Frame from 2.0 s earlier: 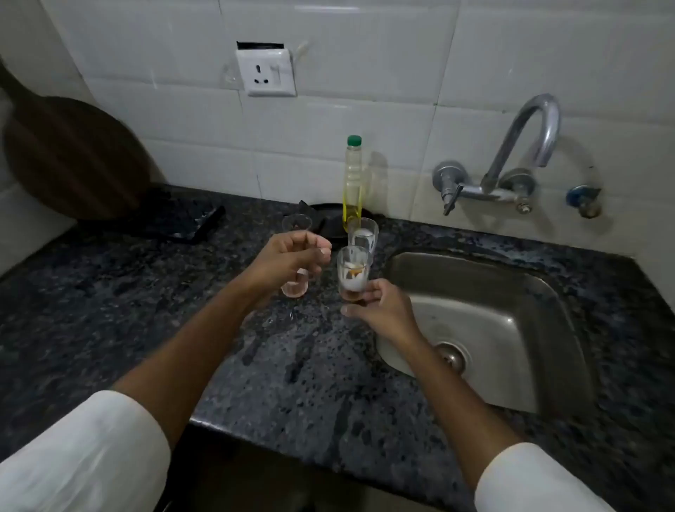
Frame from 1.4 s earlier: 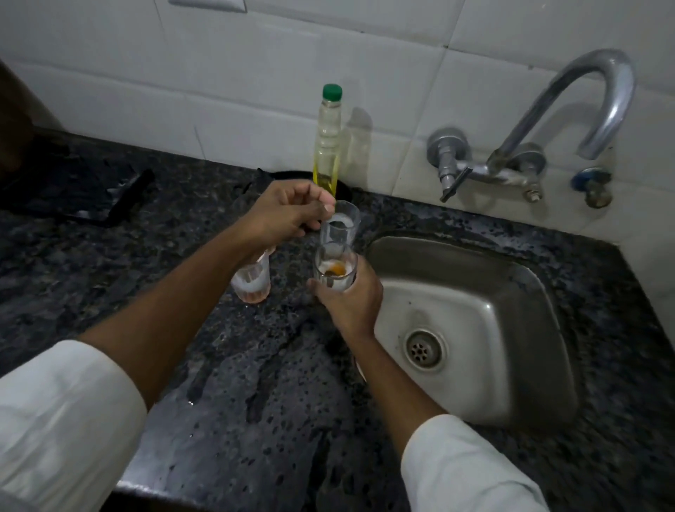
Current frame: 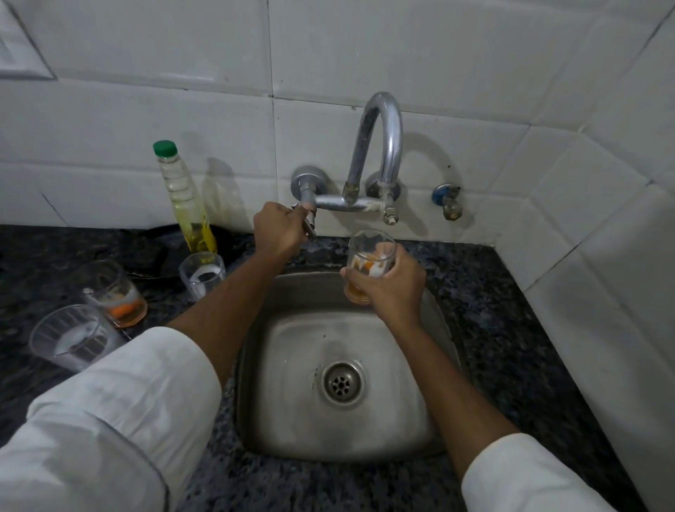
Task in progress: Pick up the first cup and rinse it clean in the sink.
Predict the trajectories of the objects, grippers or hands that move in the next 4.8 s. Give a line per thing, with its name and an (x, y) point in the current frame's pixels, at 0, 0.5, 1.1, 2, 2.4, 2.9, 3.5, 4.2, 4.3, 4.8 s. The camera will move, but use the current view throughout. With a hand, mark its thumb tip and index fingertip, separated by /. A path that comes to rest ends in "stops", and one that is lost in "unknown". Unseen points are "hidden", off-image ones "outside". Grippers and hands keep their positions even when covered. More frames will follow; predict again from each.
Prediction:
clear drinking glass: (368, 266) (368, 267) (367, 273) (368, 271) (365, 279) (361, 290) (359, 284) (358, 285) (361, 302) (353, 293)
left hand: (307, 201)/(307, 227) (316, 236)/(320, 249) (347, 260)/(368, 272) (350, 259)/(373, 273) (354, 273)/(370, 281) (348, 270)/(360, 285) (342, 283)/(356, 277) (346, 277)/(360, 280) (356, 280)/(365, 293) (371, 304)/(343, 273)
right hand: (343, 268)/(373, 256) (343, 269)/(374, 256) (370, 295)/(362, 277) (353, 278)/(350, 287) (353, 275)/(347, 294) (348, 310)/(350, 313) (352, 294)/(341, 306) (342, 302)/(337, 310) (352, 327)/(361, 333) (373, 311)/(360, 301)

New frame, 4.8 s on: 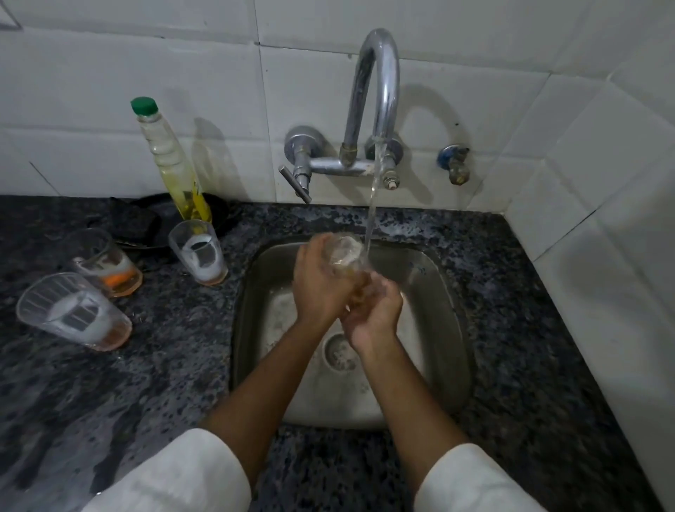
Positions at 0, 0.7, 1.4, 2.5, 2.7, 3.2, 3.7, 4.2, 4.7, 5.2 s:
clear drinking glass: (347, 261) (353, 268) (352, 258) (356, 272) (350, 259) (355, 283) (355, 267) (353, 272) (365, 257) (352, 269)
left hand: (367, 273)/(339, 241) (337, 266)/(358, 270) (342, 258)/(356, 264) (343, 244)/(361, 261) (342, 255)/(360, 261) (346, 256)/(359, 273) (376, 273)/(343, 242) (371, 287)/(373, 276) (387, 276)/(365, 252) (374, 292)/(374, 253)
right hand: (370, 281)/(357, 269) (344, 265)/(331, 276) (340, 267)/(329, 273) (348, 288)/(342, 284) (337, 256)/(334, 275) (355, 302)/(352, 298) (372, 276)/(351, 275) (341, 227)/(358, 250) (360, 237)/(360, 251) (359, 247)/(353, 258)

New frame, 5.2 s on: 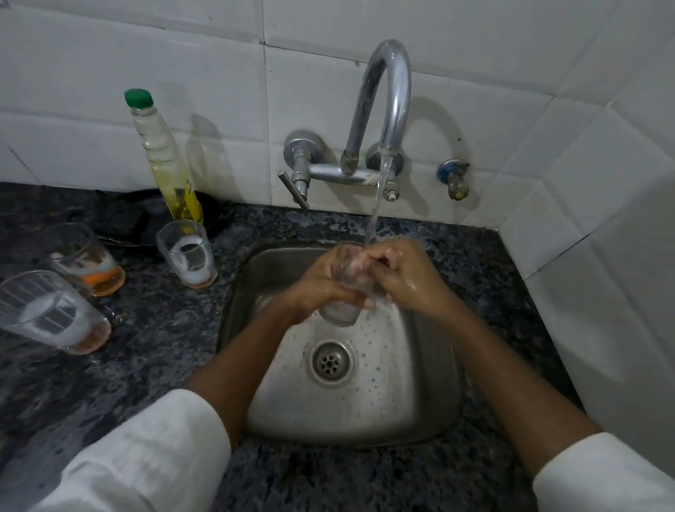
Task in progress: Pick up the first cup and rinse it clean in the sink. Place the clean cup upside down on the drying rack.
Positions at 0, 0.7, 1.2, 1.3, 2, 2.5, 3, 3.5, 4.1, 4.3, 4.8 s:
clear drinking glass: (348, 281) (365, 269) (357, 276) (359, 271) (259, 287) (238, 272) (268, 298) (298, 345) outside outside outside
left hand: (370, 306)/(370, 266) (389, 291)/(370, 258) (375, 308)/(374, 271) (373, 310)/(368, 276) (264, 305)/(271, 248) (248, 293)/(254, 236) (297, 306)/(297, 232) (220, 303)/(233, 286) outside outside outside
right hand: (357, 260)/(351, 271) (366, 244)/(363, 256) (357, 239)/(360, 256) (357, 236)/(366, 259) (294, 202)/(307, 214) (295, 178)/(300, 206) (249, 319)/(281, 279) (281, 362)/(301, 303) outside outside outside

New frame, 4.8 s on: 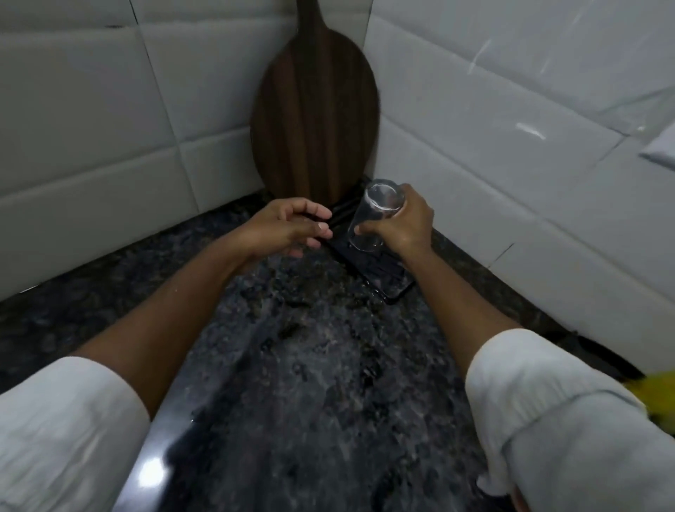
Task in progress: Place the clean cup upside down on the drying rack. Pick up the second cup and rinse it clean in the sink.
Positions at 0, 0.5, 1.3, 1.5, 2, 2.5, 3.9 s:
clear drinking glass: (374, 215) (364, 220) (389, 250) (389, 250) (389, 250) (389, 250) hidden
ribbed clear drinking glass: (587, 509) (587, 509) (587, 509) (587, 509) (586, 507) outside outside
left hand: (324, 225)/(329, 217) (326, 226)/(331, 218) outside outside (640, 451)/(631, 425) outside outside
right hand: (351, 226)/(383, 200) (343, 239)/(372, 212) outside outside outside/(608, 474) outside outside

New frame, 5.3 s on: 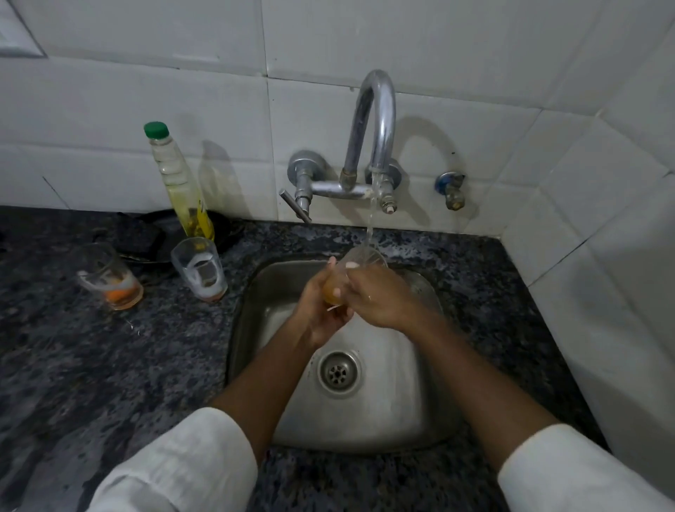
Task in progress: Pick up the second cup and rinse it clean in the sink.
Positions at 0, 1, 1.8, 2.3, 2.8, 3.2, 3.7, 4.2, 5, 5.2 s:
ribbed clear drinking glass: (351, 277) (352, 281) (349, 280) (340, 296) (358, 289) (357, 283) (343, 284) (353, 283) (342, 270) (349, 279)
left hand: (337, 261)/(355, 276) (340, 268)/(347, 278) (340, 272)/(351, 276) (340, 272)/(347, 284) (372, 307)/(355, 264) (333, 272)/(354, 281) stops
right hand: (337, 284)/(341, 290) (340, 300)/(335, 300) (329, 287)/(326, 292) (338, 302)/(339, 310) (366, 295)/(342, 287) (349, 295)/(341, 291) (332, 310)/(336, 308) (341, 303)/(343, 301) (331, 282)/(328, 295) (330, 295)/(332, 303)

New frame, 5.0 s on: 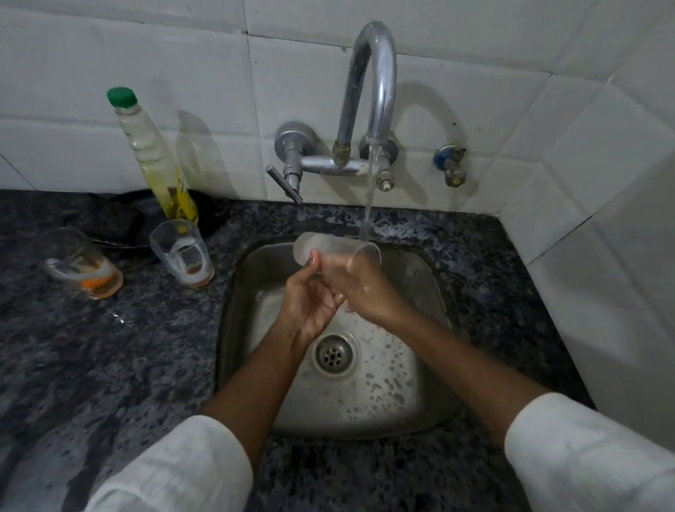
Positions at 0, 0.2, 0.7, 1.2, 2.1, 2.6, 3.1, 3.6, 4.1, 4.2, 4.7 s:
ribbed clear drinking glass: (336, 253) (344, 263) (340, 255) (348, 243) (348, 259) (338, 249) (350, 248) (340, 254) (347, 251) (340, 260) (345, 260)
left hand: (325, 251)/(348, 260) (328, 251)/(354, 265) (321, 241)/(343, 252) (326, 234)/(352, 249) (335, 236)/(346, 252) (318, 242)/(349, 254) (371, 259)/(349, 227) (356, 271)/(362, 258) (373, 263)/(354, 234) (360, 272)/(365, 245) (361, 257)/(372, 231)
right hand: (326, 266)/(322, 280) (324, 279)/(327, 288) (328, 277)/(331, 282) (331, 248)/(335, 262) (339, 280)/(341, 282) (331, 248)/(323, 265) (357, 254)/(337, 254) (343, 211)/(345, 234) (346, 217)/(347, 237) (345, 223)/(350, 243) (343, 223)/(345, 239)

